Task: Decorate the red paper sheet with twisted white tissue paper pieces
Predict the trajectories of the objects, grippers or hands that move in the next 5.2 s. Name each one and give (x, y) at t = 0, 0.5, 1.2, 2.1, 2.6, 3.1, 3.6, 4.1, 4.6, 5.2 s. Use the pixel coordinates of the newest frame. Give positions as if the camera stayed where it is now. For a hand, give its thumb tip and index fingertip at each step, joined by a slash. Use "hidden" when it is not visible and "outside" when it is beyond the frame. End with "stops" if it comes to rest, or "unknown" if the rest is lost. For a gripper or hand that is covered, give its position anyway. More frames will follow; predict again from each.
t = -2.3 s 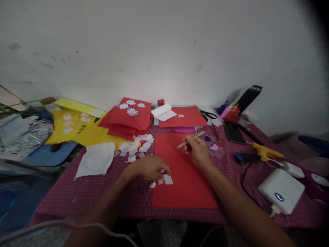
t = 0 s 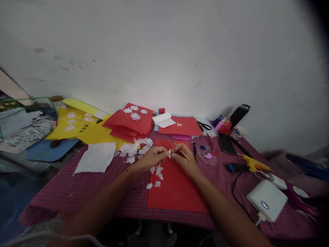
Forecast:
left hand: (169, 152)/(168, 157) (171, 155)/(167, 158) (170, 154)/(168, 160) (171, 159)/(168, 160) (170, 156)/(170, 157) stops

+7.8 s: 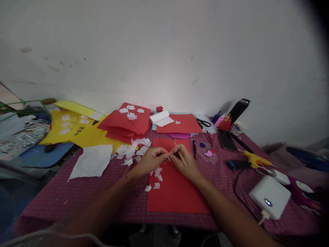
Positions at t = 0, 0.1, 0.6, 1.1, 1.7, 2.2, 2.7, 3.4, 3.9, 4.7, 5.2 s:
white tissue square: (169, 157) (169, 157) (169, 157) (169, 157) (169, 157) (169, 157) (163, 150) (168, 156) (168, 156) (163, 149) (164, 149)
left hand: (167, 155)/(169, 158) (167, 155)/(170, 158) (167, 156)/(171, 157) (167, 157)/(171, 158) (168, 155)/(170, 157) (167, 156)/(169, 158) (162, 149)/(161, 150) (167, 156)/(167, 152) (168, 155)/(167, 158) (164, 150)/(165, 150) (163, 151)/(165, 149)
right hand: (171, 155)/(174, 154) (172, 155)/(174, 154) (171, 156)/(174, 154) (172, 155)/(177, 153) (171, 156)/(174, 155) (171, 156)/(174, 155) (181, 147)/(175, 143) (171, 155)/(173, 154) (172, 154)/(173, 152) (177, 149)/(170, 149) (177, 149)/(171, 150)

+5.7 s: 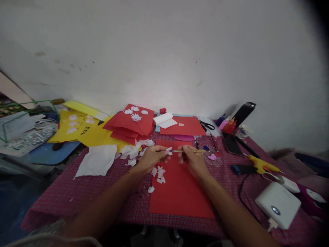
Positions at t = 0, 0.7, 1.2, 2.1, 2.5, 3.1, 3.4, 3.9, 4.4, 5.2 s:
wooden stick tool: (187, 151) (186, 151) (186, 149) (184, 151) (195, 145) (190, 147) (190, 147) (191, 147) (184, 154) (182, 155)
white tissue square: (169, 151) (170, 153) (170, 152) (170, 155) (161, 175) hidden hidden hidden hidden hidden
small white tissue piece: hidden hidden hidden hidden hidden hidden hidden (150, 144) (171, 157) (171, 159)
left hand: (170, 152)/(170, 151) (170, 153)/(173, 152) (170, 153)/(171, 155) (170, 157)/(174, 157) (163, 170)/(167, 172) (147, 152)/(148, 150) (148, 151)/(146, 153) (150, 146)/(150, 149) (167, 156)/(166, 158) (169, 153)/(168, 155)
right hand: (184, 146)/(179, 150) (183, 147)/(179, 150) (181, 148)/(178, 150) (180, 149)/(178, 156) (191, 143)/(190, 148) (186, 144)/(186, 150) (185, 145)/(185, 150) (188, 144)/(184, 144) (174, 158)/(176, 154) (173, 160)/(176, 155)

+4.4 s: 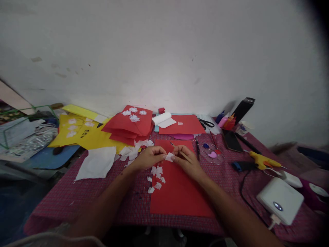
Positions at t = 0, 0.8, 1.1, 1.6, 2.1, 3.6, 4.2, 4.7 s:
small white tissue piece: (170, 157) (170, 158) (170, 156) (172, 156) (173, 155) (163, 150) (166, 150) (166, 151)
tiny white tissue scrap: hidden hidden hidden (166, 150) (140, 135) hidden hidden hidden
left hand: (166, 156)/(165, 158) (168, 153)/(167, 155) (166, 151)/(165, 153) (164, 149)/(164, 151) (139, 135)/(139, 137) (164, 148)/(165, 149) (164, 151)/(167, 149) (166, 151)/(167, 150)
right hand: (173, 157)/(175, 153) (172, 159)/(175, 155) (173, 158)/(177, 155) (177, 158)/(179, 154) (178, 158)/(180, 154) (184, 149)/(176, 147) (179, 151)/(172, 151) (181, 148)/(174, 151)

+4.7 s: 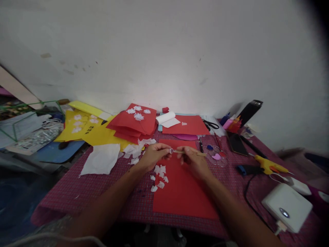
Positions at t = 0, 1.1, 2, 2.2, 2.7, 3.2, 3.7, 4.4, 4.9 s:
wooden stick tool: (189, 153) (188, 149) (188, 150) (188, 149) (194, 147) (192, 147) (190, 149) (191, 149) (186, 153)
small white tissue piece: (171, 151) (172, 157) (173, 156) (173, 156) (165, 166) hidden hidden hidden hidden
oblong white tissue piece: hidden hidden hidden hidden hidden (153, 143) (154, 143) (159, 144) (172, 160)
left hand: (171, 150)/(171, 149) (176, 158)/(177, 152) (175, 156)/(175, 159) (175, 157)/(176, 159) (165, 163)/(168, 168) (149, 142)/(152, 141) (153, 146)/(154, 146) (159, 142)/(160, 143) (174, 155)/(174, 161)
right hand: (186, 148)/(179, 151) (183, 153)/(182, 149) (182, 152)/(179, 152) (184, 150)/(181, 150) (189, 146)/(187, 147) (186, 148)/(186, 148) (184, 149)/(184, 149) (185, 149)/(182, 147) (178, 156)/(181, 155)

